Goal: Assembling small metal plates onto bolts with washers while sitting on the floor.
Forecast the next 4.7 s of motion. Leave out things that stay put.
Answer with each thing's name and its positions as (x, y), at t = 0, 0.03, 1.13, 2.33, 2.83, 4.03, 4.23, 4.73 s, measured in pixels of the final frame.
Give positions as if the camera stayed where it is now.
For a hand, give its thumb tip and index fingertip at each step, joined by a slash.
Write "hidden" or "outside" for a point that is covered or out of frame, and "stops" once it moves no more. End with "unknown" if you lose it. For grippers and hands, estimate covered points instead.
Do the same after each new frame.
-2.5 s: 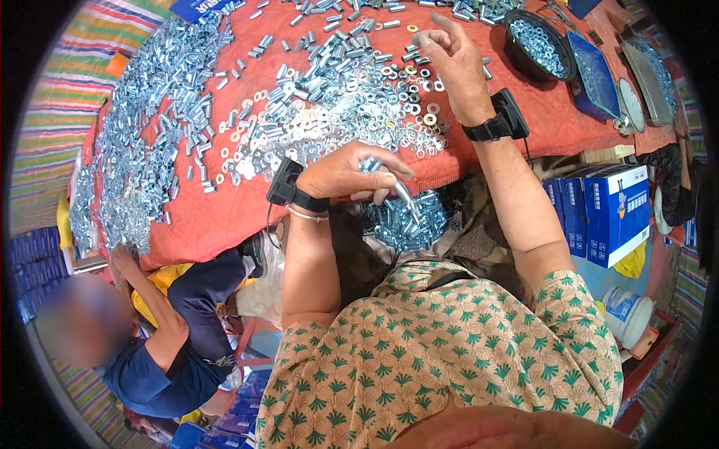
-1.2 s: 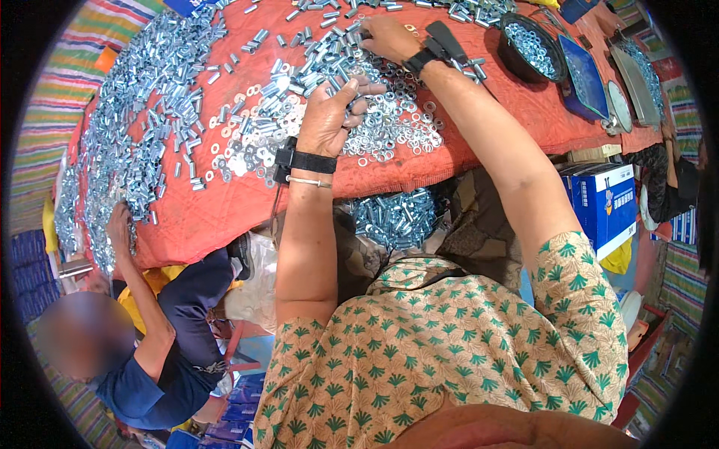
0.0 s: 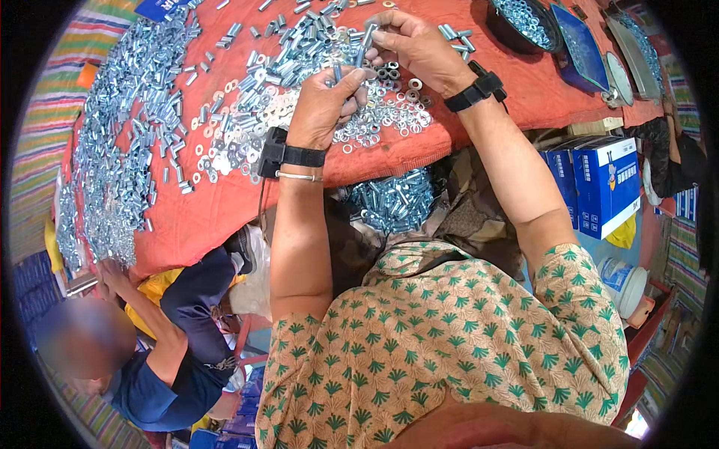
silver bolt with sleeve: (363, 51) (363, 51) (311, 54) (325, 70) (342, 69) hidden hidden (291, 40)
silver bolt with sleeve: (337, 73) (337, 74) (284, 68) hidden hidden hidden hidden (273, 66)
left hand: (360, 72)/(369, 75) (360, 73)/(369, 76) (303, 56)/(315, 57) (326, 67)/(336, 73) (339, 71)/(343, 79) (301, 68)/(309, 68) (293, 61)/(304, 56) (289, 54)/(300, 51)
right hand: (382, 29)/(369, 25) (378, 32)/(368, 27) (372, 44)/(368, 37) (373, 29)/(373, 32) (362, 44)/(366, 39) (358, 36)/(354, 25) (400, 26)/(397, 19) (350, 43)/(346, 34)

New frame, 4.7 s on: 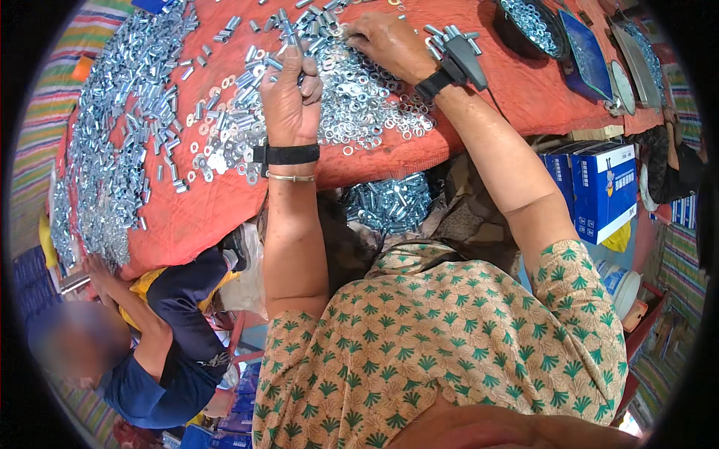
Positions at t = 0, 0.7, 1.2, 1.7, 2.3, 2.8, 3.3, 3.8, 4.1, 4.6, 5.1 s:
silver bolt with sleeve: (292, 36) (330, 45) (356, 48) (359, 55) (357, 56) (359, 58) (348, 61) (339, 63) (344, 62) (354, 61) (369, 104)
silver bolt with sleeve: (273, 63) (304, 61) (323, 63) (325, 66) (327, 65) (329, 67) (323, 67) (316, 67) (320, 67) (327, 67) (352, 88)
small silver hex nut: hidden (356, 33) (362, 36) (363, 42) (361, 42) (363, 46) hidden hidden hidden (357, 48) hidden
left hand: (290, 51)/(301, 47) (325, 52)/(332, 55) (349, 60)/(345, 64) (355, 65)/(349, 66) (354, 65)/(352, 66) (357, 67)/(354, 68) (345, 68)/(340, 70) (340, 66)/(332, 70) (341, 69)/(339, 76) (354, 67)/(350, 68) (366, 95)/(380, 96)
right hand: (352, 40)/(349, 31) (364, 34)/(360, 26) (370, 34)/(353, 25) (363, 44)/(359, 39) (363, 44)/(355, 39) (364, 47)/(358, 44) (357, 49)/(351, 41) (344, 54)/(349, 49) (349, 53)/(350, 48) (361, 47)/(362, 46) outside

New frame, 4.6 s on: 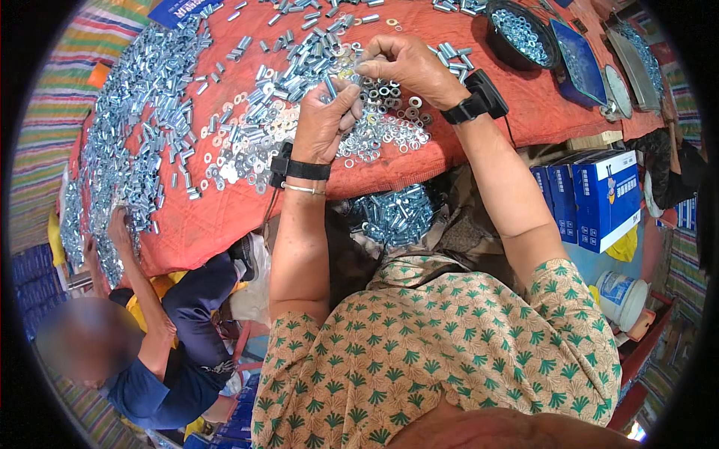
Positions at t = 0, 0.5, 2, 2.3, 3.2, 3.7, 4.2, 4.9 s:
silver bolt with sleeve: (355, 81) (368, 120) hidden hidden hidden hidden hidden hidden
silver bolt with sleeve: (330, 86) (352, 106) (372, 78) (372, 75) (346, 68) (349, 70) (324, 62) (341, 67)
silver metal sleeve: hidden (395, 21) (377, 71) (379, 64) (347, 63) (349, 68) (324, 60) (341, 66)
left hand: (354, 87)/(351, 87) (365, 112)/(379, 112) (366, 95)/(368, 89) (367, 86)/(378, 85) (339, 76)/(349, 80) (342, 73)/(350, 81) (317, 70)/(331, 66) (335, 73)/(348, 73)
right hand: (361, 67)/(362, 66) (393, 20)/(393, 15) (382, 73)/(371, 58) (376, 76)/(363, 48) (371, 52)/(371, 49) (359, 60)/(353, 51) (380, 74)/(378, 67) (374, 76)/(374, 68)

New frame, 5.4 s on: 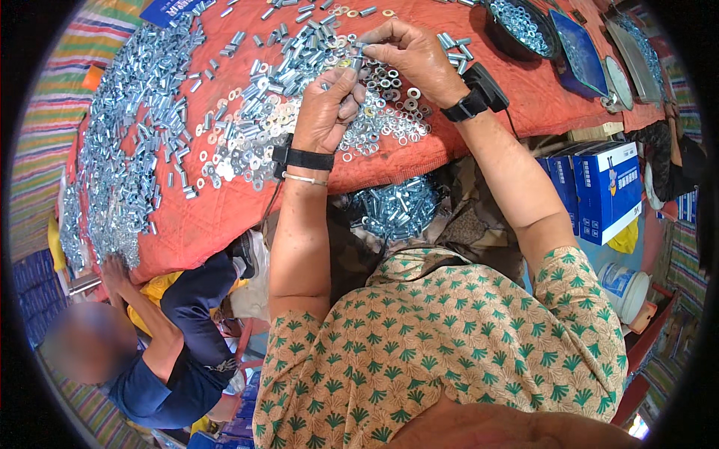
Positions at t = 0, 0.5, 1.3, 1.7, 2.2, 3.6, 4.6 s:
silver bolt with sleeve: (356, 63) (361, 73) hidden hidden (358, 70) (373, 65) (377, 72)
silver metal sleeve: (356, 63) hidden hidden hidden (358, 69) (373, 66) (378, 73)
small silver hex nut: hidden hidden hidden (384, 103) (424, 48) (378, 52) (385, 59)
left hand: (351, 71)/(363, 76) (355, 74)/(361, 80) (328, 65)/(341, 64) (330, 64)/(344, 63) (353, 73)/(364, 78) (366, 77)/(374, 81) (371, 84)/(374, 87)
right hand: (371, 50)/(364, 41) (382, 37)/(368, 26) (390, 94)/(396, 90) (383, 109)/(379, 100) (392, 50)/(392, 48) (378, 58)/(354, 43) (387, 67)/(364, 53)

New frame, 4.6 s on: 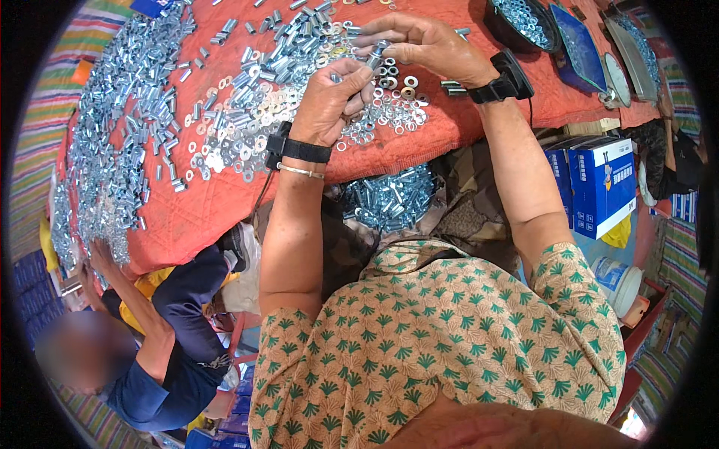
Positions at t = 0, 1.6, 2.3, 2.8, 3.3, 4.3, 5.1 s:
silver bolt with sleeve: (374, 58) (369, 56) (363, 58) (358, 57) (368, 130) (373, 276) (373, 262)
small silver hex nut: (383, 45) (379, 42) (370, 41) (363, 41) (377, 119) (387, 287) (387, 266)
left hand: (367, 70)/(370, 74) (362, 68)/(363, 70) (365, 66)/(364, 67) (357, 65)/(357, 67) (366, 142)/(362, 141) (368, 271)/(366, 266) (367, 264)/(360, 257)
right hand: (385, 53)/(361, 38) (383, 53)/(364, 38) (377, 44)/(371, 33) (367, 43)/(364, 37) (385, 131)/(384, 117) (393, 294)/(399, 274) (392, 267)/(397, 253)

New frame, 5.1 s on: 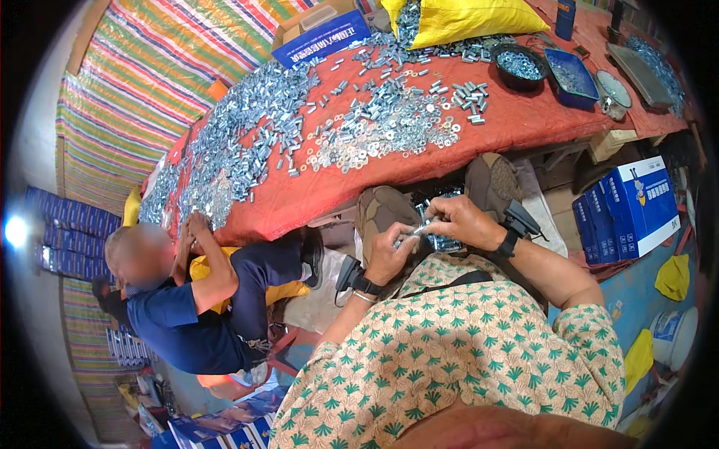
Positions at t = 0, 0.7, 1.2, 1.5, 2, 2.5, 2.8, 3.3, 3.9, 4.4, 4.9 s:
silver bolt with sleeve: (418, 231) (424, 228) (421, 219) (420, 207) (412, 175) (406, 174) (408, 175) (411, 175) (405, 184) (407, 194) (406, 197)
small silver hex nut: (426, 228) (470, 167) (499, 122) (600, 71) hidden hidden hidden hidden hidden hidden hidden
small silver hex nut: hidden hidden hidden hidden (440, 131) (413, 162) (415, 164) (412, 166) (406, 177) (409, 187) (409, 189)
left hand: (415, 239)/(411, 234) (418, 238)/(417, 238) (421, 222)/(421, 225) (420, 211)/(423, 215) (412, 185)/(419, 186) (410, 188)/(416, 185) (411, 186)/(416, 182) (413, 188)/(417, 186) (405, 194)/(406, 194) (404, 202)/(404, 203) (406, 207)/(406, 206)
right hand: (429, 228)/(434, 219) (439, 232)/(430, 227) (502, 130)/(501, 123) (597, 74)/(599, 70) (439, 138)/(438, 129) (412, 168)/(416, 162) (413, 168)/(415, 165) (415, 172)/(408, 165) (410, 180)/(405, 172) (412, 191)/(408, 181) (410, 194)/(414, 185)

